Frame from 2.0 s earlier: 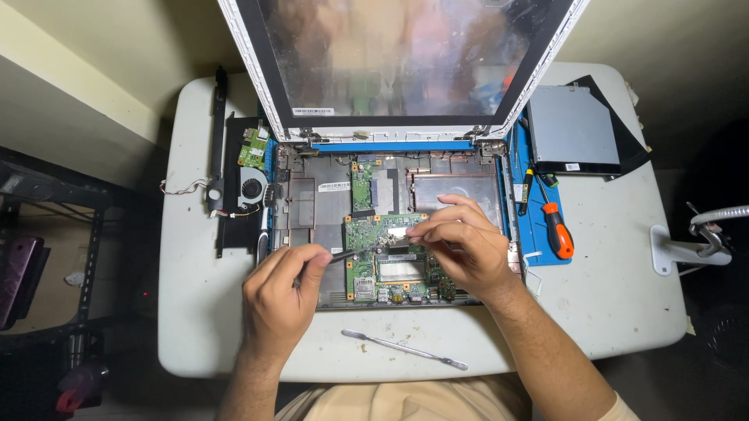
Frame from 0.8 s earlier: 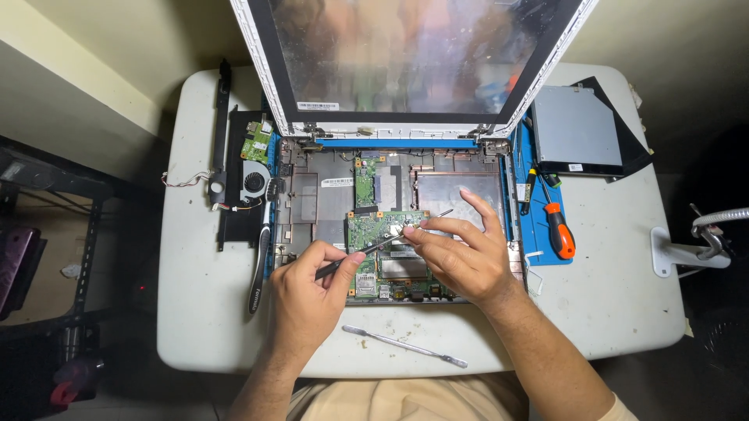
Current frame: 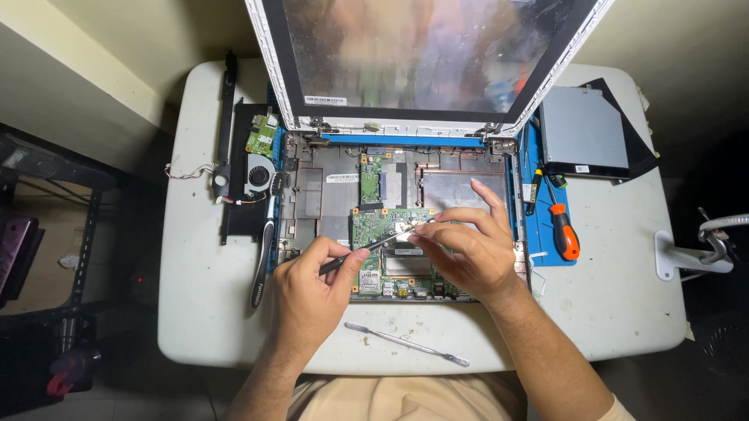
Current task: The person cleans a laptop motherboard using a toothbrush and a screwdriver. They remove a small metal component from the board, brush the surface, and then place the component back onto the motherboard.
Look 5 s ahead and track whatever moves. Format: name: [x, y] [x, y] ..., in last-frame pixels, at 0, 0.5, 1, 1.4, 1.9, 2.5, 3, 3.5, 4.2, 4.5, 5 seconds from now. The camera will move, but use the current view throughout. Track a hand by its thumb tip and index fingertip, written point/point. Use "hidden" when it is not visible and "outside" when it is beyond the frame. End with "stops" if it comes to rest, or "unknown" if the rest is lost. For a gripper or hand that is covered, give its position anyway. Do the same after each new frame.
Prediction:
thin black precision screwdriver: [377, 243] [341, 218] [342, 220] [336, 216] [339, 213] [403, 195] [403, 197] [399, 195] [328, 203] [310, 205] [305, 204]
small square metal heatsink plate: [404, 230] [403, 232] [403, 228] [473, 188] [483, 185] [524, 174] [519, 178] [511, 182] [501, 186] [508, 179] [544, 162]
left hand: [363, 253]/[344, 267] [321, 228]/[316, 239] [323, 231]/[316, 241] [315, 228]/[310, 239] [315, 227]/[317, 242] [398, 247]/[376, 229] [398, 241]/[378, 229] [391, 235]/[374, 229] [304, 229]/[320, 230] [298, 237]/[303, 235] [306, 237]/[305, 237]
right hand: [412, 234]/[429, 235] [408, 241]/[405, 217] [405, 242]/[411, 219] [488, 192]/[484, 177] [500, 190]/[485, 168] [539, 181]/[517, 161] [536, 184]/[513, 161] [526, 188]/[505, 164] [512, 192]/[499, 173] [522, 184]/[504, 168] [553, 176]/[543, 145]

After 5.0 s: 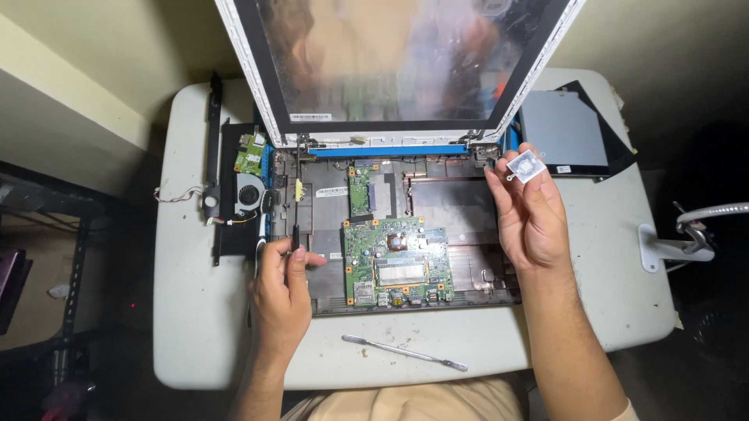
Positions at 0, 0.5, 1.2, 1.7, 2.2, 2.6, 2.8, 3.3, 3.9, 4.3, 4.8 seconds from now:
thin black precision screwdriver: [296, 220] [308, 223] [300, 226] [298, 232] [305, 230] [309, 230] [311, 235] [323, 231] stops
small square metal heatsink plate: [525, 166] [466, 198] [449, 193] [446, 200] [446, 201] [444, 202] [443, 203] [457, 199] [448, 195] stops
black and white toothbrush: [260, 246] [260, 246] [260, 246] [260, 246] [260, 246] [260, 246] [260, 246] [260, 252] [260, 248] [251, 255] [308, 237]
left hand: [299, 253]/[297, 253] [307, 257]/[304, 251] [296, 257]/[300, 256] [296, 257]/[297, 247] [304, 250]/[306, 240] [318, 258]/[309, 242] [320, 260]/[311, 245] [261, 260]/[251, 252] [262, 262]/[254, 254] [246, 268]/[245, 256] [286, 259]/[302, 238]
right hand: [535, 179]/[524, 149] [469, 215]/[475, 187] [451, 209]/[460, 183] [448, 215]/[458, 189] [446, 215]/[457, 189] [446, 215]/[455, 190] [444, 216]/[454, 191] [454, 208]/[457, 188] [449, 212]/[458, 188] [453, 209]/[456, 186] [432, 245]/[444, 203]

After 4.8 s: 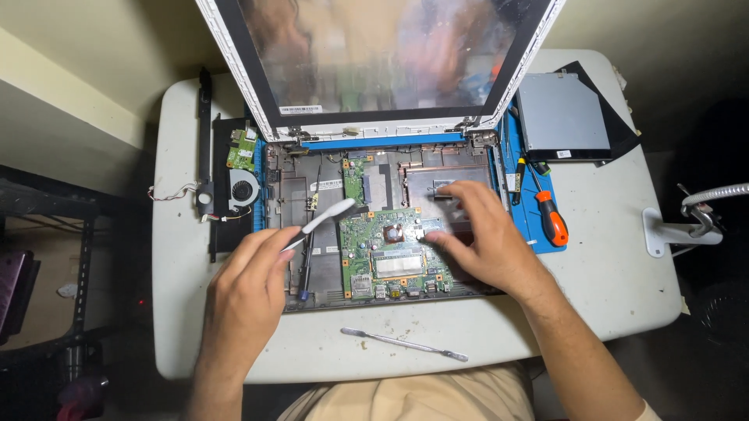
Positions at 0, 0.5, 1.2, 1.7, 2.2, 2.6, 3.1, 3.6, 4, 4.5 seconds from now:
black and white toothbrush: [302, 232] [339, 223] [332, 226] [363, 224] [384, 251] [379, 252] [368, 265] [324, 267] [374, 270] [382, 273]
left hand: [280, 254]/[296, 233] [311, 238]/[343, 230] [306, 234]/[334, 233] [341, 229]/[371, 229] [358, 285]/[384, 249] [350, 288]/[379, 249] [339, 283]/[373, 262] [303, 285]/[316, 267] [358, 273]/[358, 268] [362, 286]/[370, 272]
right hand: [428, 236]/[441, 192] [424, 235]/[419, 210] [424, 235]/[423, 220] [422, 237]/[423, 222] [424, 236]/[424, 218] [425, 236]/[425, 220] [425, 235]/[425, 220] [425, 234]/[424, 217] [428, 256]/[440, 222] [429, 264]/[436, 224]

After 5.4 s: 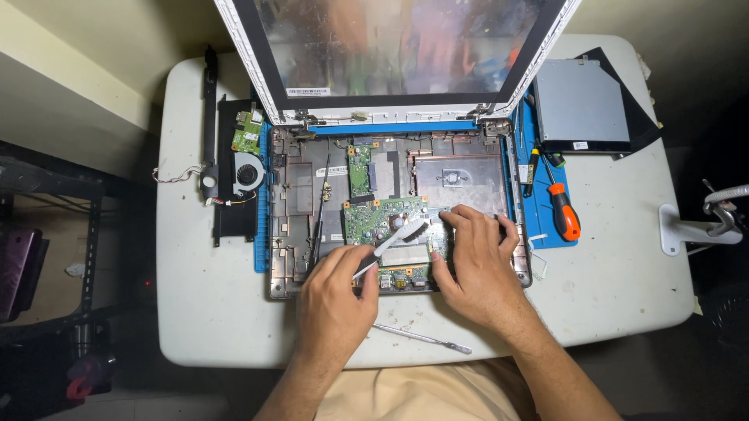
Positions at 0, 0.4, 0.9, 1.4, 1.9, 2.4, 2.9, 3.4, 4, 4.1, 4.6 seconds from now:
black and white toothbrush: [377, 253] [421, 287] [308, 280] [265, 261] [265, 263] [356, 277] [358, 258] [344, 258] [346, 262] [344, 260] [370, 255]
RAM stick with silver-white cover: [405, 255] [407, 254] [318, 260] [265, 222] [272, 231] stops
left hand: [371, 269]/[370, 249] [398, 261]/[406, 253] [322, 254]/[321, 252] [246, 228]/[263, 225] [226, 246]/[264, 224] [321, 294]/[357, 267] [319, 266]/[360, 246] [309, 267]/[348, 246] [312, 270]/[353, 252] [304, 271]/[347, 249] [332, 264]/[377, 243]

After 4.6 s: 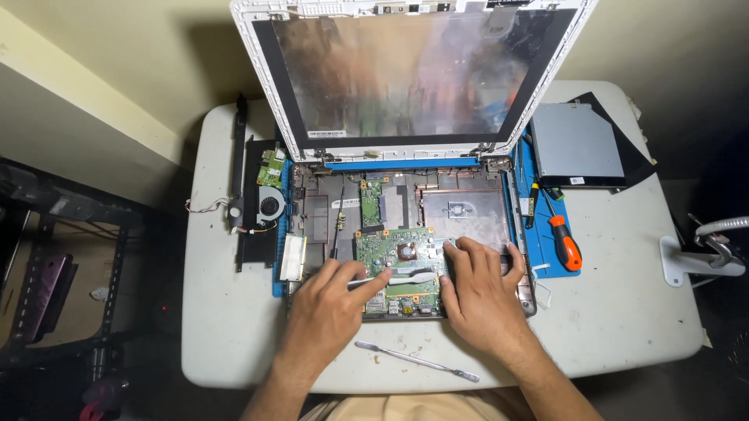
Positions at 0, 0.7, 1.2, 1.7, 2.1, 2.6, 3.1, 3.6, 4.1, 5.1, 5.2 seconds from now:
black and white toothbrush: [380, 281] [381, 281] [359, 284] [350, 285] [346, 289] [357, 284] [361, 289] [378, 306] [361, 308] [362, 298] [369, 309]
left hand: [345, 288]/[387, 269] [350, 288]/[388, 270] [327, 296]/[363, 274] [320, 297]/[354, 278] [312, 305]/[349, 283] [326, 295]/[361, 276] [329, 302]/[365, 282] [350, 319]/[384, 301] [334, 316]/[368, 301] [346, 313]/[368, 292] [343, 321]/[374, 302]

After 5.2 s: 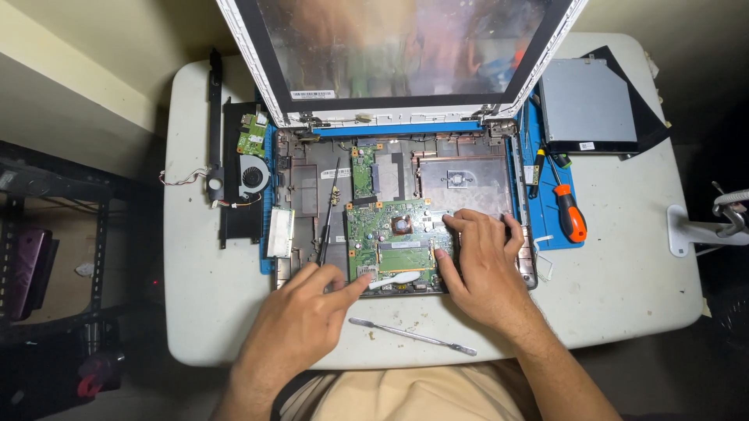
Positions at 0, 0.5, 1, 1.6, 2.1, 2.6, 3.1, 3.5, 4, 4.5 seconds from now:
black and white toothbrush: [363, 287] [324, 288] [319, 283] [323, 279] [315, 293] [328, 286] [329, 266] [368, 213] [384, 210] [409, 225]
left hand: [336, 300]/[369, 279] [300, 300]/[328, 281] [288, 301]/[323, 276] [298, 293]/[326, 270] [283, 305]/[320, 285] [295, 300]/[333, 278] [299, 278]/[333, 259] [352, 221]/[374, 214] [367, 216]/[392, 211] [393, 238]/[417, 231]
right hand: [443, 253]/[448, 227] [440, 252]/[447, 227] [440, 252]/[447, 227] [439, 253]/[447, 226] [440, 254]/[446, 225] [441, 253]/[445, 227] [442, 252]/[447, 227] [438, 253]/[444, 224] [439, 254]/[445, 222] [436, 258]/[455, 209]

